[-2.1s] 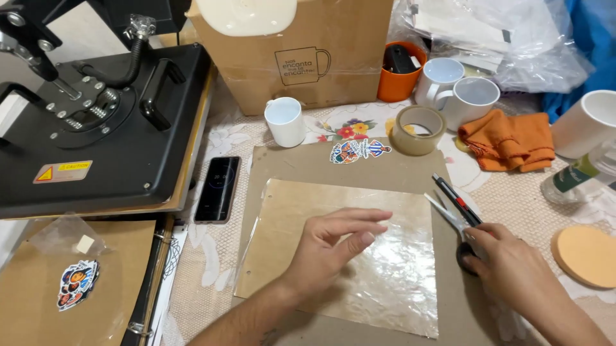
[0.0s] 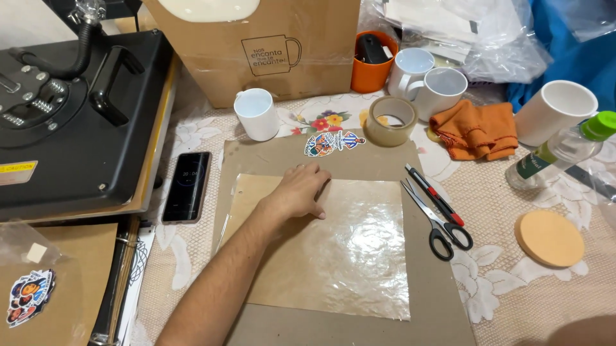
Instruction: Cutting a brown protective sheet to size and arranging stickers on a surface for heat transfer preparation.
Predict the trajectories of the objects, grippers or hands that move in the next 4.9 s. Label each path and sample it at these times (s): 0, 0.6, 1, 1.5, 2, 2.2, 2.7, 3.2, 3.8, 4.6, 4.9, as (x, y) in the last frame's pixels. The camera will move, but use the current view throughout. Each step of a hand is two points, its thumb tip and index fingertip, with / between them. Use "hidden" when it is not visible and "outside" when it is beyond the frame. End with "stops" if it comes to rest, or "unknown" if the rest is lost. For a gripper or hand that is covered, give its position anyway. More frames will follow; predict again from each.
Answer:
brown glossy sheet: (318, 244) (303, 191) (268, 97) (242, 18) (249, 42) (271, 48) (387, 82) (244, 49) (224, 57) (151, 71) (155, 66)
black-handled scissors: (435, 223) (436, 229) (431, 223) (448, 146) (511, 120) (530, 122) (570, 106) (580, 131) (572, 112) (481, 147) (509, 145)
left hand: (322, 218)/(329, 178) (276, 160)/(264, 158) (179, 102)/(174, 78) (177, 92)/(165, 87) (307, 184)/(303, 147) (322, 179)/(332, 168) (326, 180)/(330, 161) (299, 171)/(296, 143) (301, 148)/(311, 153) (251, 160)/(264, 159) (242, 157)/(255, 151)
right hand: (504, 213)/(504, 157) (458, 242)/(441, 224) (445, 246)/(438, 225) (414, 150)/(429, 142) (442, 125)/(484, 127) (461, 122)/(505, 113) (500, 124)/(536, 95) (497, 116)/(576, 86) (508, 89)/(558, 77) (407, 182)/(450, 170) (448, 158)/(483, 157)

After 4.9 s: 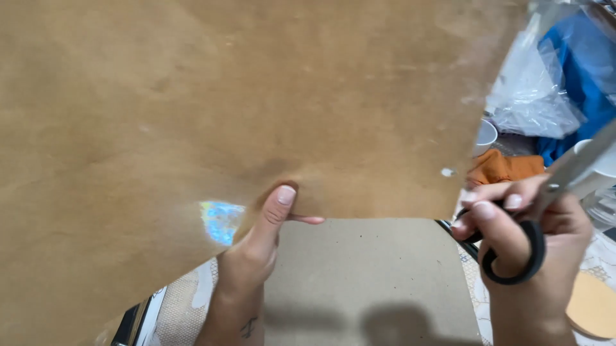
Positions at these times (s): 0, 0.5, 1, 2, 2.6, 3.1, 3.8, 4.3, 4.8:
brown glossy sheet: (226, 106) (198, 102) (190, 106) (199, 107) (170, 90) (169, 83) (159, 76) (165, 75) (167, 78)
black-handled scissors: (541, 202) (498, 233) (436, 237) (438, 235) (432, 232) (432, 230) (432, 225) stops
left hand: (285, 187)/(296, 182) (268, 186)/(279, 205) (262, 182)/(250, 235) (267, 182)/(282, 180) (275, 182)/(277, 196) (277, 180)/(288, 199) (269, 179)/(287, 179) stops
right hand: (479, 207)/(515, 210) (436, 254)/(455, 236) (390, 257)/(420, 253) (390, 255)/(425, 253) (388, 251)/(423, 253) (388, 248)/(421, 250) (391, 245)/(423, 247) stops

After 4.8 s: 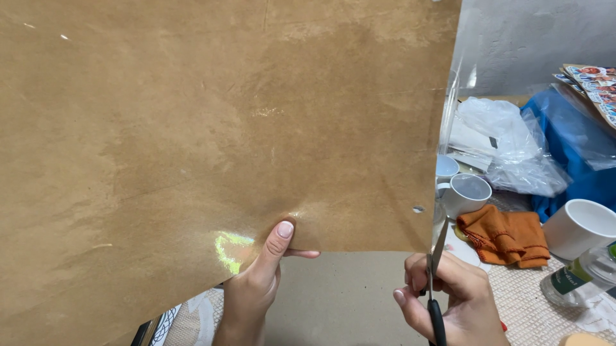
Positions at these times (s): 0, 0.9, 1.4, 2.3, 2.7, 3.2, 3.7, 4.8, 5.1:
brown glossy sheet: (207, 136) (208, 136) (208, 137) (226, 150) (265, 250) (263, 257) stops
black-handled scissors: (430, 275) (431, 269) (431, 269) (446, 274) (411, 344) outside outside (419, 344) (420, 313)
left hand: (286, 225)/(301, 227) (286, 224)/(301, 224) (287, 225)/(302, 230) (298, 231)/(315, 239) (310, 305)/(316, 292) (311, 322)/(328, 341) (313, 328)/outside (314, 327)/(323, 324) (311, 326)/outside
right hand: (396, 289)/(423, 294) (392, 288)/(423, 296) (392, 286)/(424, 295) (409, 293)/(436, 298) outside outside outside outside (413, 330)/(418, 328)

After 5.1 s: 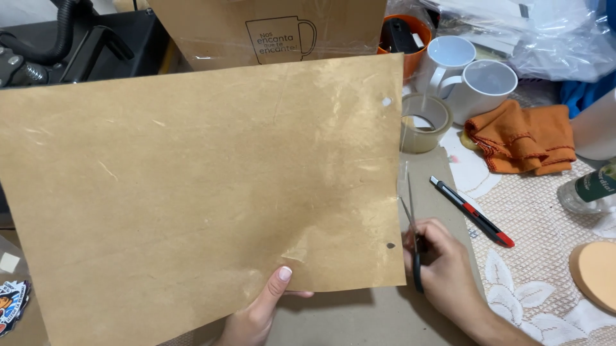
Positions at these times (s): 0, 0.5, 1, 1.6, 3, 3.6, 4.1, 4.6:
brown glossy sheet: (214, 197) (208, 193) (229, 198) (235, 194) (210, 200) (225, 205) stops
black-handled scissors: (414, 235) (491, 207) (478, 218) (474, 212) (422, 254) (419, 270) stops
left hand: (286, 267)/(304, 288) (291, 269)/(306, 278) (307, 280)/(322, 303) (302, 276)/(319, 301) (286, 267)/(299, 265) (296, 274)/(309, 265) (299, 278)/(316, 286) (299, 278)/(317, 291)
right hand: (405, 253)/(411, 251) (446, 221)/(473, 220) (437, 227)/(460, 217) (435, 232)/(454, 216) (395, 265)/(410, 266) (383, 289)/(390, 274) (384, 289)/(396, 278) (384, 294)/(395, 280)

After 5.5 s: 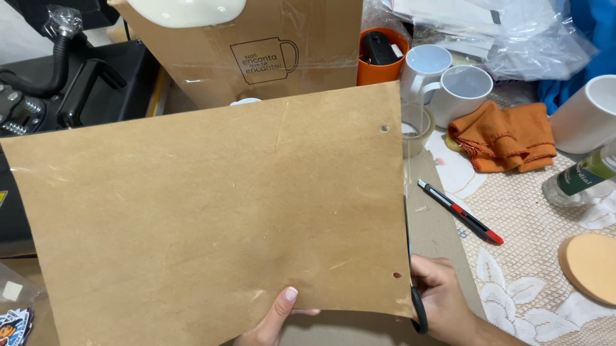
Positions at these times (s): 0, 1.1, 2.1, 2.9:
brown glossy sheet: (217, 226) (206, 218) (231, 229) (232, 230)
black-handled scissors: (411, 274) (433, 230) (427, 263) (428, 269)
left hand: (294, 288)/(309, 289) (277, 287)/(280, 269) (302, 298)/(317, 302) (303, 299)/(319, 308)
right hand: (377, 300)/(391, 289) (432, 244)/(428, 227) (392, 280)/(404, 274) (392, 277)/(399, 269)

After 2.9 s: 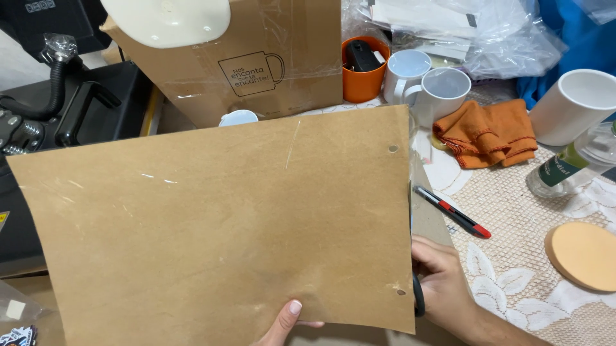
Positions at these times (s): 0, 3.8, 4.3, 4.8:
brown glossy sheet: (226, 238) hidden hidden (297, 241)
black-handled scissors: (414, 264) (435, 236) (457, 212) (419, 212)
right hand: (380, 275)/(387, 267) (401, 240)/(419, 248) (425, 217)/(436, 227) (416, 209)/(425, 202)

